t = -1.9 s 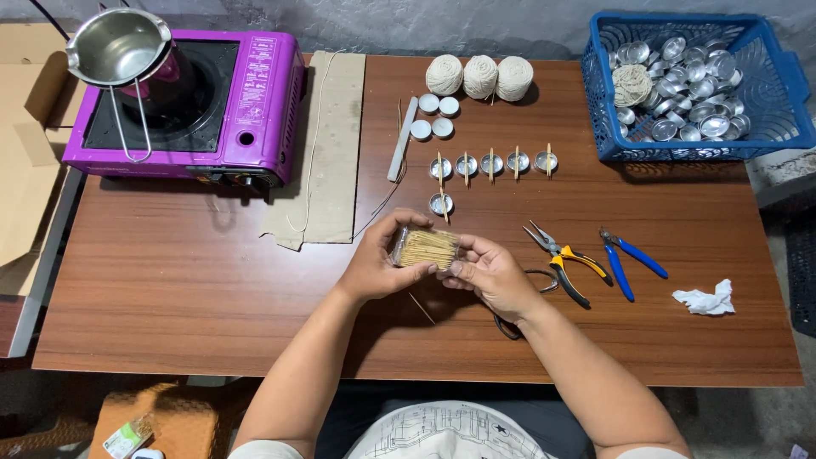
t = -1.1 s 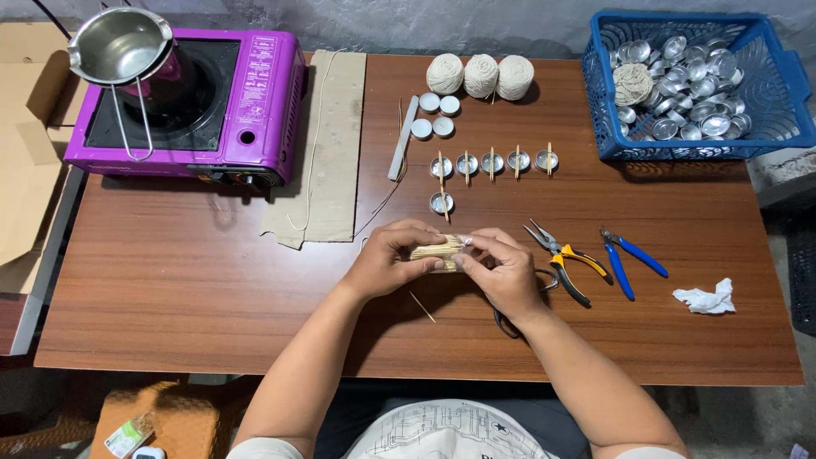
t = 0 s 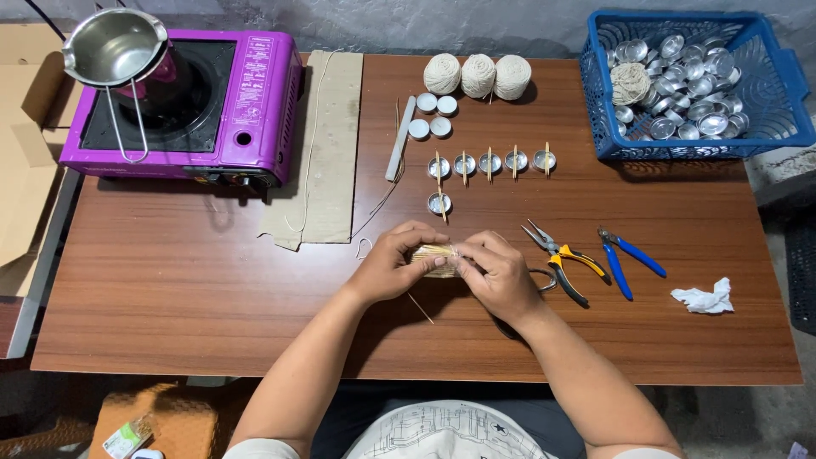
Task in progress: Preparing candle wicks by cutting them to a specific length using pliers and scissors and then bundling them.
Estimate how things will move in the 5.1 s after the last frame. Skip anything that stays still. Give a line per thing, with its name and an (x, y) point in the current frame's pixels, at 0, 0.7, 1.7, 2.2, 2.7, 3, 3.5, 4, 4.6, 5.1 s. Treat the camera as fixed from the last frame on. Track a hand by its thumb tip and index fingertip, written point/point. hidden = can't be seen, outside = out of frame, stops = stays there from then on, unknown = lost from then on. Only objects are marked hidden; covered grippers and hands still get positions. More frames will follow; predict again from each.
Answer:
clear plastic toothpick packet: (435, 259) (431, 260) (419, 254) (408, 249) (373, 220) (371, 219) (375, 219) (374, 221) (397, 242) (403, 244)
bunch of wooden toothpicks: hidden hidden (451, 244) (454, 248) (447, 267) (435, 285) stops
left hand: (445, 262)/(448, 239) (438, 258)/(442, 244) (419, 232)/(434, 230) (407, 228)/(425, 226) (363, 201)/(381, 196) (360, 200)/(379, 194) (361, 204)/(379, 197) (362, 206)/(380, 196) (387, 221)/(416, 213) (394, 221)/(422, 213)
right hand: (453, 257)/(449, 251) (451, 257)/(445, 247) (476, 244)/(466, 245) (479, 244)/(472, 243) (475, 269)/(468, 264) (457, 291)/(449, 289) (445, 295)/(444, 289) (439, 298)/(445, 283) (413, 260)/(411, 225) (412, 263)/(420, 218)

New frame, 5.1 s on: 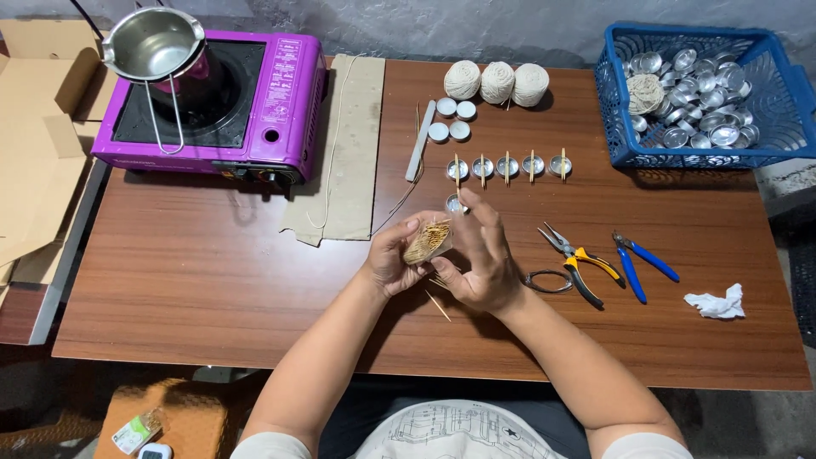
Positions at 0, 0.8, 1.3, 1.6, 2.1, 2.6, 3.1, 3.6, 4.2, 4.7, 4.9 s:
clear plastic toothpick packet: (427, 241) (428, 245) (506, 213) (625, 192) stops
single wooden toothpick: (446, 261) (446, 261) (446, 261) (446, 261) (446, 261) (444, 251) (445, 239) (419, 217) (418, 218) (439, 222) (442, 226)
single wooden toothpick: hidden hidden hidden hidden hidden hidden hidden hidden (450, 265) (446, 230) (449, 232)
left hand: (418, 218)/(444, 212) (418, 218)/(444, 215) (437, 237)/(473, 230) (402, 207)/(397, 220) (415, 244)/(420, 233) (424, 232)/(425, 227) (446, 224)/(448, 222) (422, 213)/(429, 204) (427, 218)/(429, 208) (447, 230)/(448, 219) (448, 233)/(449, 224)
right hand: (438, 258)/(449, 214) (438, 266)/(437, 232) (525, 205)/(529, 196) (641, 176)/(657, 163) (477, 254)/(475, 255) (459, 259)/(464, 260) (457, 255)/(454, 248) (463, 293)/(471, 289) (465, 276)/(462, 274) (442, 233)/(441, 231) (448, 235)/(444, 235)

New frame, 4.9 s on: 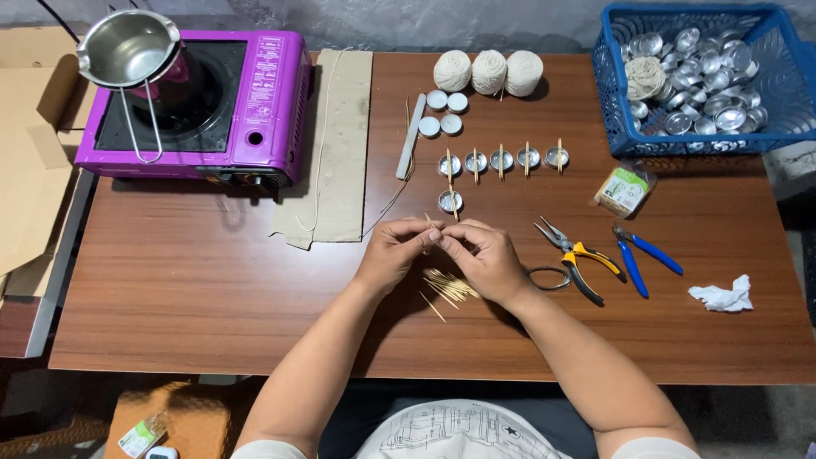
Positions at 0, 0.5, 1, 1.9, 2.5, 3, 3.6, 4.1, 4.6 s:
single wooden toothpick: (432, 227) (458, 220) (462, 219) (450, 242) (450, 231) (445, 237) stops
single wooden toothpick: (440, 233) (460, 220) (465, 219) (452, 242) (452, 230) (446, 235) stops
short piece of white wick: (417, 247) (417, 247) (423, 243) (445, 237) (432, 218) (426, 226) (428, 231) (432, 238) (439, 237)
left hand: (440, 233)/(442, 223) (406, 247)/(413, 234) (416, 244)/(412, 241) (435, 239)/(437, 230) (429, 232)/(427, 210) (430, 234)/(426, 215) (437, 243)/(433, 215) (441, 253)/(439, 222) (445, 252)/(447, 228)
right hand: (438, 236)/(435, 236) (465, 233)/(459, 240) (470, 232)/(461, 236) (455, 250)/(450, 257) (455, 247)/(456, 243) (458, 252)/(458, 250) (455, 254)/(454, 251) (454, 256)/(448, 251) (454, 249)/(447, 250)

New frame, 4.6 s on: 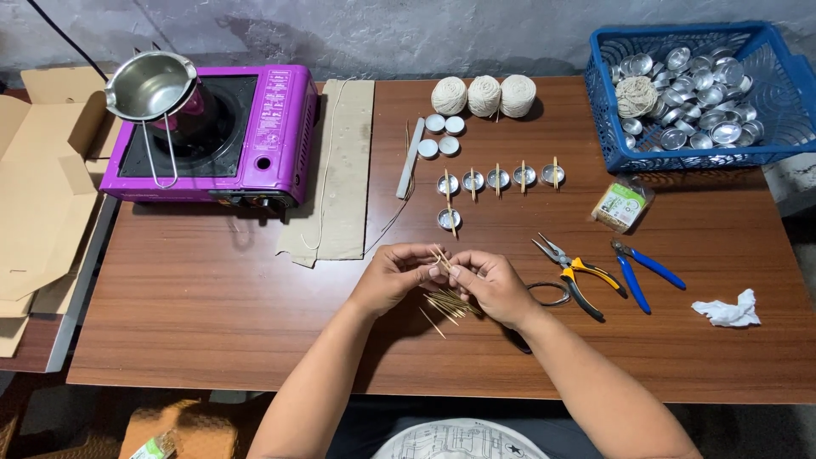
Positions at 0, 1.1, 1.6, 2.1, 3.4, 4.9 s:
right hand: (450, 268)/(444, 269) (444, 274)/(444, 262) (454, 261)/(451, 258) (453, 260)/(450, 259) (458, 257)/(455, 255) (449, 268)/(444, 265)

